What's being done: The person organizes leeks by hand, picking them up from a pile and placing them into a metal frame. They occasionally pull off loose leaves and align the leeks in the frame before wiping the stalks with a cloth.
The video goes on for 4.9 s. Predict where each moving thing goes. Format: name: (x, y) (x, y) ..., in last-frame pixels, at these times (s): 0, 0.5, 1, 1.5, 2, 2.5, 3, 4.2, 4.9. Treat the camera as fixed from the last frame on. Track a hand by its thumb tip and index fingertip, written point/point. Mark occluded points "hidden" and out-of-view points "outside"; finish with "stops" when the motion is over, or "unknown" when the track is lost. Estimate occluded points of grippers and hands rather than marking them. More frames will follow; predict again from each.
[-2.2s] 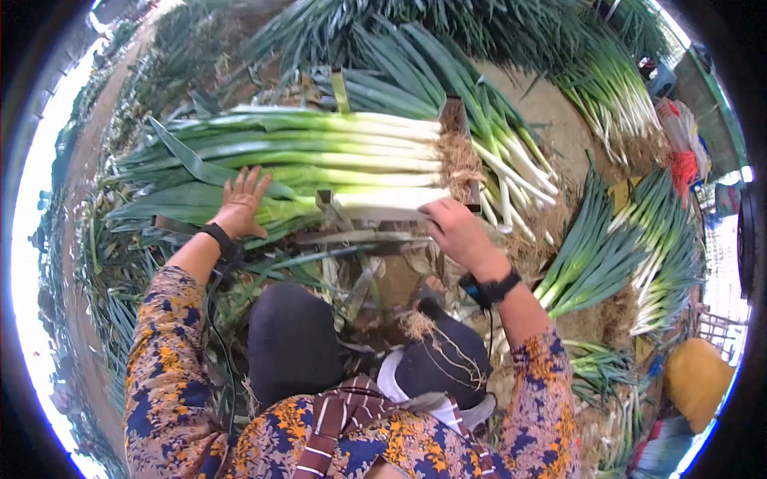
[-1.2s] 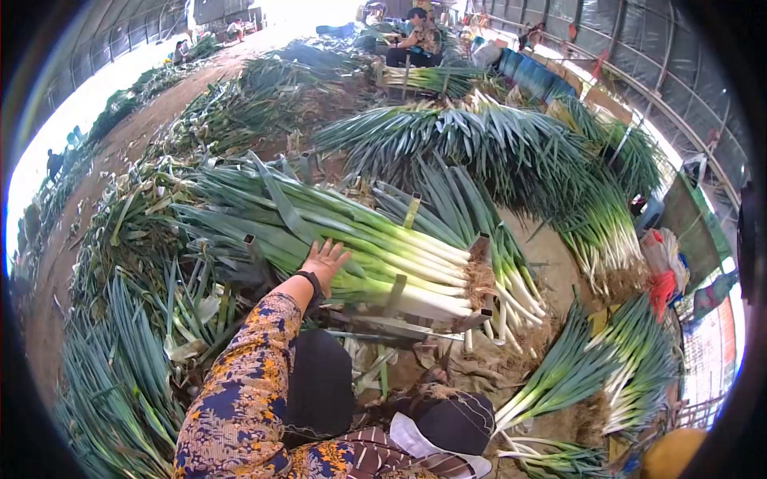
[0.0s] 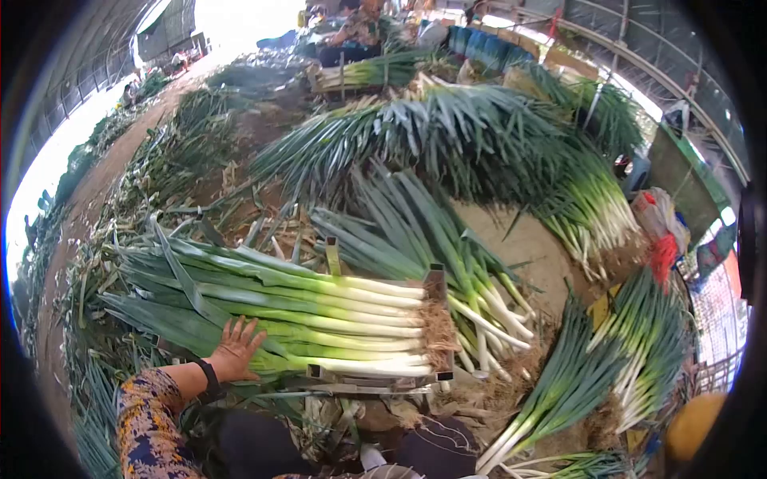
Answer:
leek with white stalk and green leaves: hidden hidden (465, 308) (451, 303) (434, 258) (400, 199) (250, 312) (276, 337) (279, 343)
left hand: (257, 379)/(262, 334) (287, 385)/(302, 338) (302, 390)/(314, 349) (305, 388)/(314, 349) (306, 388)/(317, 351) (304, 383)/(316, 347) (299, 376)/(309, 350) (282, 348)/(283, 334) (291, 354)/(290, 340)
right hand: (428, 421)/(433, 429) (480, 417)/(478, 419) (475, 326)/(479, 316) (462, 315)/(471, 312) (473, 283)/(478, 280) (463, 250)/(471, 238) (300, 334)/(306, 325) (396, 360)/(394, 352) (414, 365)/(421, 358)

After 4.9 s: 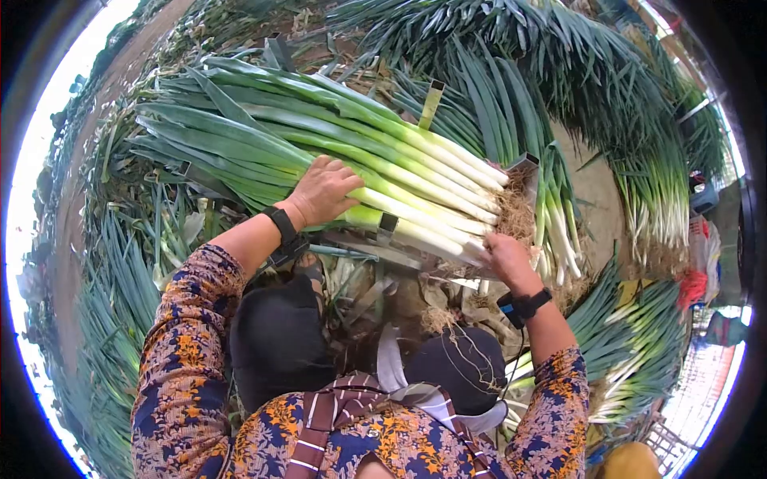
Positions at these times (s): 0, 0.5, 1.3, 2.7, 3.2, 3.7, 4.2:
leek with white stalk and green leaves: (342, 188) (358, 191) (374, 196) stops
slender leek with green leaves: hidden hidden (540, 201) (650, 246) (553, 352) (561, 343) hidden
leek with white stalk and green leaves: hidden hidden hidden hidden (568, 209) (563, 205) (585, 189)
right hand: (479, 256)/(488, 250) (480, 253)/(490, 244) (533, 221)/(542, 223) (628, 266)/(629, 259) (536, 367)/(542, 373) (563, 236)/(566, 232) (582, 223)/(590, 219)

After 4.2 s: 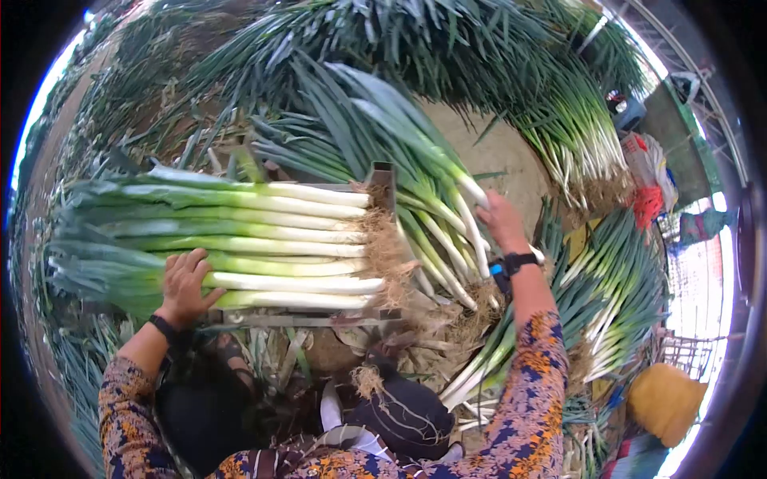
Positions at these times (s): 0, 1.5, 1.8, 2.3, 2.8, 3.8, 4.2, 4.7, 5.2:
leek with white stalk and green leaves: (455, 174) (224, 262) stops
thick leek with broad leaves: hidden hidden hidden (428, 199) (386, 100) (208, 232) (216, 240) (221, 244) (225, 247)
left hand: (220, 290)/(207, 268) (222, 264)/(219, 238) (223, 269)/(222, 243) (219, 276)/(222, 243) (223, 272)/(222, 243) (216, 280)/(209, 257) (215, 256)/(205, 231) (215, 250)/(213, 238) (215, 252)/(215, 238)
right hand: (477, 209)/(486, 199) (296, 283)/(281, 257) (439, 196)/(439, 189) (445, 200)/(456, 195) (411, 140)/(419, 128) (246, 245)/(248, 227) (258, 263)/(258, 237) (301, 261)/(307, 251) (352, 241)/(348, 230)

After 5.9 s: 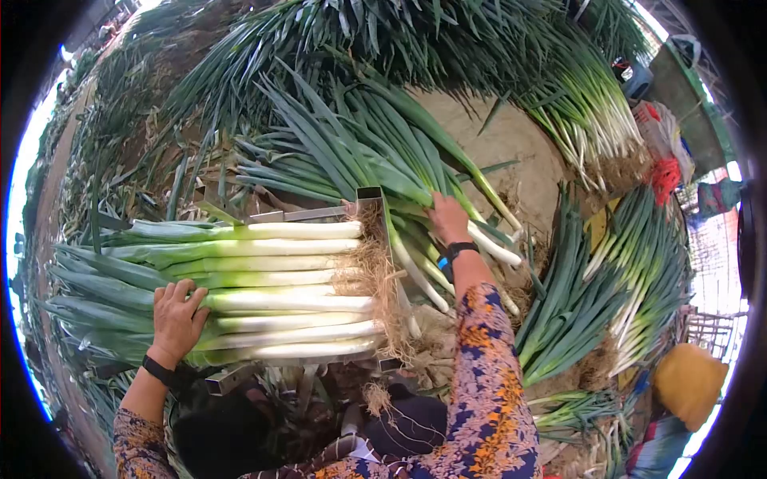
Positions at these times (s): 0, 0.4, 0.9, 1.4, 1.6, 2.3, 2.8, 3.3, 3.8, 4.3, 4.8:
thick leek with long leaves: (419, 194) (494, 132) (116, 232) (186, 280) (187, 278) (196, 284) (198, 288) stops
large leafy leek: hidden hidden hidden hidden hidden hidden hidden (400, 210) (394, 204) (485, 150) (73, 264)
left hand: (204, 313)/(203, 293) (204, 313)/(201, 297) (203, 311)/(199, 303) (205, 315)/(199, 304) (207, 317)/(199, 301) (180, 280)/(182, 261) (177, 289)/(181, 279) (178, 287)/(182, 274) (179, 288)/(183, 271) (179, 286)/(180, 272) (179, 286)/(179, 277)
right hand: (427, 211)/(436, 198) (503, 178)/(508, 169) (127, 254)/(133, 215) (218, 290)/(207, 264) (216, 293)/(208, 265) (234, 296)/(225, 269) (313, 308)/(339, 258) (464, 224)/(466, 217) (408, 216)/(409, 204) (500, 179)/(515, 157) (113, 252)/(116, 206)

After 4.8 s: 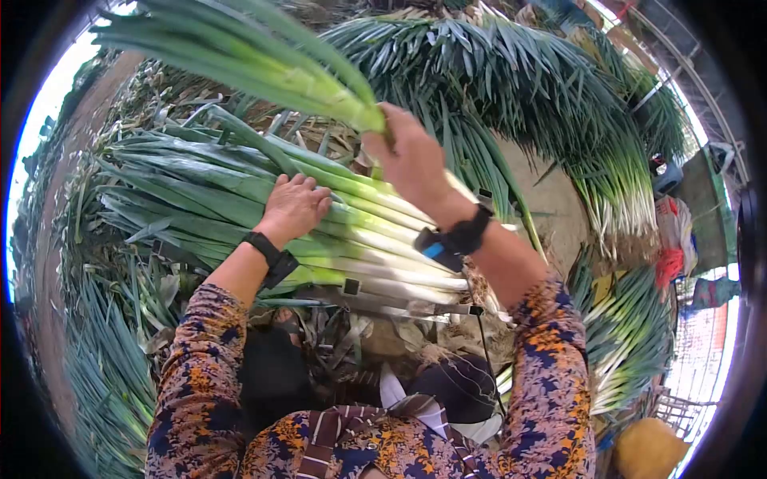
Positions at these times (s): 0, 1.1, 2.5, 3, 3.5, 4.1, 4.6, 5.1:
large leafy leek: (357, 114) (328, 178) (328, 157) (312, 181) (347, 201) (358, 204) (349, 206) (349, 206)
leek with broad green leaves: hidden hidden hidden hidden hidden hidden (483, 240) (498, 231)
left hand: (325, 201)/(325, 194) (328, 207)/(314, 206) (333, 221)/(319, 194) (330, 224)/(318, 200) (336, 215)/(330, 184) (337, 216)/(333, 187) (332, 216)/(335, 184) (331, 218)/(335, 184)
right hand: (364, 135)/(380, 108) (344, 197)/(344, 175) (335, 173)/(348, 151) (330, 194)/(329, 181) (386, 230)/(385, 219) (399, 247)/(406, 219) (494, 252)/(501, 249) (510, 244)/(519, 243)

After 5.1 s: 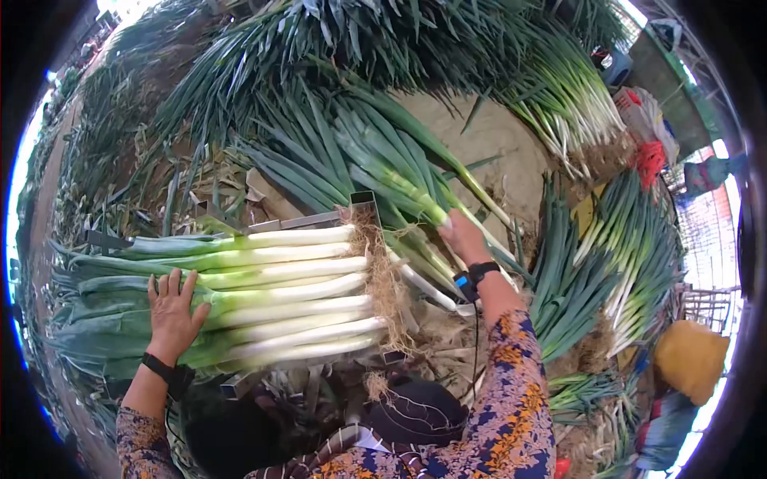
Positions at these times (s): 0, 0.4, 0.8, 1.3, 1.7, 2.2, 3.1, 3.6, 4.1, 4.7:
leek with broad green leaves: (429, 207) (438, 157) (140, 168) (216, 246) (225, 247) (221, 252) (217, 256) (217, 256) (217, 256) hidden
leek with fanned green leaves: hidden hidden hidden hidden hidden hidden (381, 242) (410, 199) (316, 91) (190, 238)
left hand: (203, 308)/(190, 274) (205, 305)/(188, 275) (207, 306)/(188, 277) (205, 310)/(187, 281) (206, 312)/(186, 286) (189, 280)/(181, 255) (190, 274)/(185, 248) (194, 276)/(186, 249) (193, 278)/(183, 256) (195, 282)/(186, 259)
right hand: (439, 228)/(452, 221) (453, 211)/(469, 190) (134, 250)/(147, 204) (231, 267)/(224, 242) (243, 268)/(239, 246) (243, 269)/(241, 252) (394, 264)/(401, 253) (431, 218)/(435, 211) (324, 131)/(341, 104) (219, 248)/(218, 227)

